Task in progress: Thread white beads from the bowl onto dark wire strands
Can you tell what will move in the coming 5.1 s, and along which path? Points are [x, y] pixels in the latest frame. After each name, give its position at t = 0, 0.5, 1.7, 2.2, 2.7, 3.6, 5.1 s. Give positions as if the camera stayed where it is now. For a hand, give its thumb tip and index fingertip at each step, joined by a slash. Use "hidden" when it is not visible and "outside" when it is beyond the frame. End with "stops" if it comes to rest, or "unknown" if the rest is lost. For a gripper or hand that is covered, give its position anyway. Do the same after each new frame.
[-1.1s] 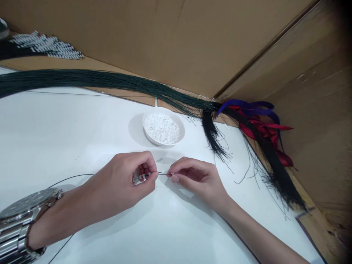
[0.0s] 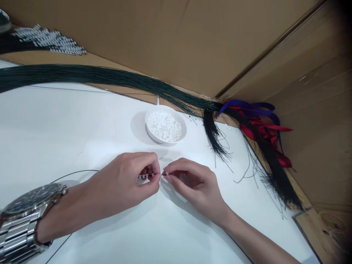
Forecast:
small white bead: [166, 174] [165, 175] [161, 180] hidden hidden hidden hidden
small white bead: hidden hidden hidden hidden hidden [170, 137] [177, 176]
left hand: [154, 175]/[153, 182] [152, 177]/[153, 183] [154, 183]/[159, 184] [155, 182]/[155, 187] [151, 182]/[153, 186] [154, 176]/[155, 182] [153, 176]/[154, 184]
right hand: [169, 176]/[164, 174] [168, 177]/[163, 175] [169, 184]/[162, 189] [169, 185]/[162, 188] [164, 126]/[158, 128] [172, 137]/[170, 141] [178, 179]/[177, 176]

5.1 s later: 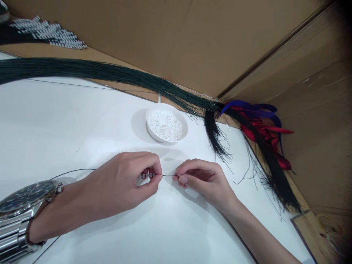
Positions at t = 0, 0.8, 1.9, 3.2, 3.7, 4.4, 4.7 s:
dark wire strand with beads: [150, 175] [149, 176] [150, 177] [150, 179] [153, 183] stops
small white bead: [177, 175] [172, 177] [168, 178] [167, 181] [165, 183] hidden hidden
left hand: [153, 175]/[154, 183] [152, 176]/[154, 182] [153, 178]/[154, 184] [152, 179]/[153, 187] [153, 182]/[153, 191] [155, 183]/[159, 188] [153, 184]/[160, 188]
right hand: [178, 179]/[177, 175] [174, 180]/[172, 176] [171, 181]/[164, 175] [173, 183]/[163, 177] [172, 187]/[160, 181] [173, 189]/[163, 188] [172, 187]/[163, 189]

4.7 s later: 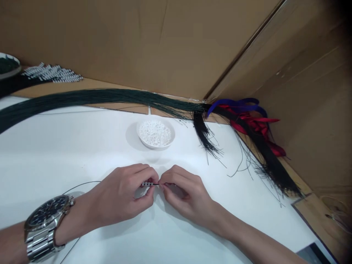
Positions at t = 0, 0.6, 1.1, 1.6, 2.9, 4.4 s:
dark wire strand with beads: [149, 184] [143, 184] [141, 180] [143, 180] stops
small white bead: hidden hidden [155, 138] [171, 176] [167, 178] [161, 179]
left hand: [148, 186]/[155, 188] [147, 183]/[150, 187] [150, 178]/[149, 182] [150, 176]/[149, 183] stops
right hand: [164, 186]/[156, 189] [157, 135]/[151, 138] [162, 140]/[154, 141] [172, 176]/[171, 175] [166, 182]/[168, 178] [161, 186]/[155, 175]

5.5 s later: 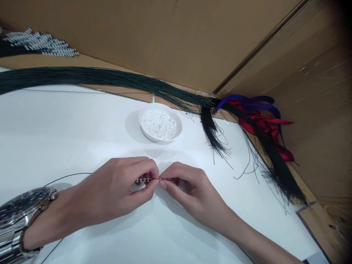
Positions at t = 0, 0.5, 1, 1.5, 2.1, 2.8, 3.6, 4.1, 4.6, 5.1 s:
dark wire strand with beads: [145, 180] [146, 181] [144, 179] [144, 181] [148, 184] [149, 188] [149, 188] [146, 186] stops
small white bead: [161, 180] [161, 181] [161, 180] [161, 181] [160, 185] [160, 189] [160, 189] [162, 187] [162, 187] [162, 184]
left hand: [152, 179]/[152, 187] [152, 180]/[153, 188] [151, 178]/[152, 186] [150, 178]/[151, 186] [147, 182]/[148, 191] [146, 186]/[148, 194] [147, 184]/[148, 194] [148, 185]/[150, 194] [149, 185]/[152, 193] [151, 183]/[154, 190]
right hand: [160, 184]/[154, 185] [160, 185]/[155, 184] [163, 182]/[159, 181] [162, 183]/[158, 180] [163, 187]/[156, 184] [165, 194]/[156, 190] [165, 193]/[157, 192] [164, 190]/[159, 186] [163, 190]/[158, 186] [161, 189]/[161, 185]

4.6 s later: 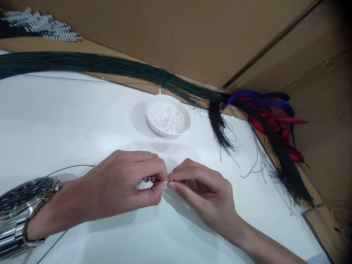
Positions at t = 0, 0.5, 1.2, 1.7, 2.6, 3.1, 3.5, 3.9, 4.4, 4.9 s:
dark wire strand with beads: [152, 179] [152, 178] [154, 176] [155, 178] [155, 176] [152, 178] [153, 178] [154, 179] [157, 178] [138, 181]
left hand: [155, 178]/[158, 187] [157, 177]/[160, 184] [157, 176]/[160, 181] [157, 179]/[165, 182] [158, 177]/[161, 183] [158, 178]/[161, 184] [156, 177]/[160, 182] [157, 179]/[160, 184] [159, 181]/[165, 183] [148, 191]/[152, 177]
right hand: [170, 185]/[165, 180] [168, 183]/[168, 179] [175, 181]/[166, 180] [174, 182]/[168, 189] [177, 185]/[169, 181] [177, 183]/[170, 185] [175, 183]/[172, 185] [181, 186]/[178, 189] [180, 186]/[179, 183] [184, 175]/[182, 174]

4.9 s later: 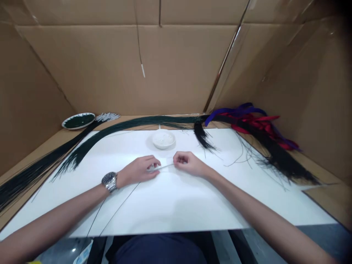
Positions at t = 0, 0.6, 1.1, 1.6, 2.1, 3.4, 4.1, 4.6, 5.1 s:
right hand: [176, 165]/[176, 165] [177, 169]/[174, 169] [175, 170]/[173, 171] [175, 170]/[173, 170] [176, 170]/[173, 171] [168, 170]/[165, 170] [165, 171]/[164, 171] [167, 170]/[165, 171] [164, 168]/[165, 170]

